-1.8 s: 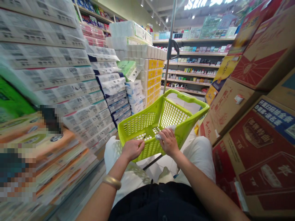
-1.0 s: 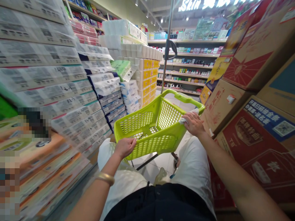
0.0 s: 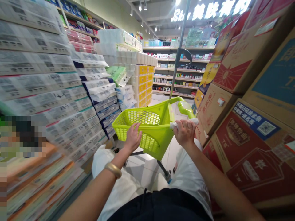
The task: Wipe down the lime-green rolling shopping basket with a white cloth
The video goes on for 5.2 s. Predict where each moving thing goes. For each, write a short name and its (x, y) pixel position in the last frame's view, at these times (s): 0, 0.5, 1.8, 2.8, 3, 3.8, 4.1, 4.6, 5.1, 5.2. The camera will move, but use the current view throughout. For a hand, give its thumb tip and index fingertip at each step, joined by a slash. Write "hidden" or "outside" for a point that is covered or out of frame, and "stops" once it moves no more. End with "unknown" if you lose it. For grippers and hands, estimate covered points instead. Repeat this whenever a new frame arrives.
lime-green rolling shopping basket: (151, 126) (151, 123) (151, 124) (151, 124) (152, 123) (151, 123) (152, 124) (150, 127) (150, 120) (150, 120)
white cloth: (183, 123) (168, 126) (184, 128) (171, 136) (164, 139) (170, 117) (176, 116) (182, 122) (184, 125) (184, 125)
left hand: (140, 131)/(140, 123) (153, 136)/(153, 125) (149, 137)/(150, 128) (138, 131)/(141, 127) (142, 131)/(146, 122) (158, 142)/(158, 136) (150, 141)/(150, 136) (126, 128)/(129, 123) (163, 132)/(165, 126) (163, 132)/(165, 127)
right hand: (175, 127)/(175, 123) (163, 130)/(162, 124) (178, 133)/(176, 128) (172, 142)/(166, 137) (164, 144)/(158, 137) (172, 114)/(169, 118) (178, 113)/(174, 119) (185, 122)/(179, 119) stops

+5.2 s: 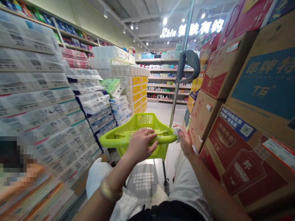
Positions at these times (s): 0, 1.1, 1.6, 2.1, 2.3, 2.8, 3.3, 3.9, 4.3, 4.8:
white cloth: (177, 132) (167, 127) (172, 104) (167, 123) (171, 105) (162, 117) (154, 129) (153, 141) (155, 141) (158, 94)
left hand: (157, 142)/(159, 136) (151, 146)/(154, 140) (151, 144)/(154, 139) (147, 136)/(150, 136) (146, 133)/(149, 134) (163, 135)/(163, 134) (153, 140)/(156, 141) (139, 133)/(142, 124) (143, 137)/(148, 127) (143, 137)/(149, 126)
right hand: (179, 131)/(174, 126) (162, 124)/(164, 113) (168, 101)/(172, 89) (163, 121)/(164, 111) (167, 103)/(170, 93) (159, 113)/(160, 102) (150, 126)/(149, 115) (149, 141)/(152, 129) (152, 145)/(159, 130) (160, 93)/(161, 86)

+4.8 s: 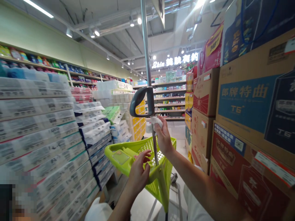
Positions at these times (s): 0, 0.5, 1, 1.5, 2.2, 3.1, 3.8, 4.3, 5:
lime-green rolling shopping basket: (147, 163) (146, 168) (145, 168) (141, 170) (143, 171) (146, 161) (147, 158) stops
white cloth: (156, 122) (127, 113) (121, 97) (142, 104) (144, 133) (150, 173) (156, 159) (155, 161) (156, 167)
left hand: (147, 164)/(151, 152) (134, 127)/(124, 101) (128, 127)/(120, 104) (131, 127)/(121, 104) (132, 129)/(119, 104) (141, 149)/(132, 130) (149, 162)/(151, 153) (149, 165)/(151, 157) (150, 174)/(150, 165)
right hand: (157, 122)/(158, 115) (131, 120)/(116, 99) (125, 118)/(104, 112) (144, 104)/(140, 94) (145, 132)/(141, 121) (152, 178)/(151, 161) (159, 163)/(153, 158) (157, 163)/(152, 160) (151, 174)/(158, 152)

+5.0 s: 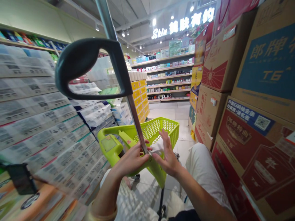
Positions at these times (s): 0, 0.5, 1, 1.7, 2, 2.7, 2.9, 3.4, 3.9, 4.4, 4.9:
white cloth: (158, 148) (159, 144) (154, 149) (160, 138) (160, 140) (151, 150) (156, 143) (155, 145) (158, 141) (156, 142) (160, 140)
left hand: (151, 154)/(151, 145) (151, 154)/(152, 149) (148, 154)/(151, 146) (147, 153)/(150, 145) (147, 153)/(149, 143) (146, 153)/(148, 139) stops
right hand: (153, 154)/(159, 133) (153, 152)/(151, 155) (153, 152)/(152, 146) (160, 138)/(158, 137) (161, 135)/(160, 133) (151, 152)/(148, 146) (154, 148)/(150, 142) (154, 149)/(150, 146) (158, 148)/(152, 143) (155, 147)/(151, 145) (158, 146)/(153, 142)

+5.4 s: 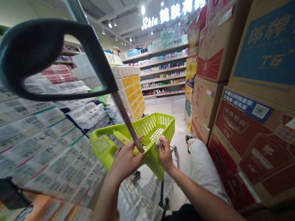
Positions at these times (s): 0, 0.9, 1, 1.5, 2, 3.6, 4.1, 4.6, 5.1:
white cloth: (160, 142) (162, 142) (159, 143) (164, 136) (148, 149) (168, 136) (155, 144) (169, 138) (185, 137)
left hand: (140, 151)/(144, 136) (142, 150)/(143, 137) (141, 150)/(143, 137) (141, 149)/(144, 138) (141, 150)/(143, 136) (114, 143)/(112, 132) (146, 149)/(146, 140) (146, 148)/(143, 150) (141, 146)/(139, 150)
right hand: (159, 147)/(158, 140) (160, 144)/(159, 139) (158, 148)/(156, 142) (162, 138)/(162, 135) (149, 155)/(143, 149) (163, 143)/(158, 140) (157, 148)/(151, 143) (164, 145)/(158, 140) (178, 143)/(173, 138)

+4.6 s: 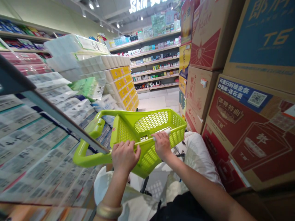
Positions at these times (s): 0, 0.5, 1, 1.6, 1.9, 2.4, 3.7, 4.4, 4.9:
white cloth: (162, 133) (179, 130) (158, 138) (155, 138) (154, 140) (151, 138) (183, 132) (175, 134) (162, 136)
left hand: (138, 145)/(135, 148) (133, 144)/(130, 148) (132, 143)/(130, 148) (133, 143)/(131, 149) (131, 143)/(130, 149) (132, 142)/(131, 148) (131, 142)/(131, 148) (129, 140)/(128, 147) (127, 140)/(127, 146)
right hand: (157, 140)/(151, 136) (172, 137)/(167, 132) (152, 145)/(146, 140) (151, 145)/(144, 140) (151, 146)/(145, 140) (140, 146)/(135, 143) (177, 138)/(171, 132) (170, 139)/(164, 135) (155, 143)/(150, 137)

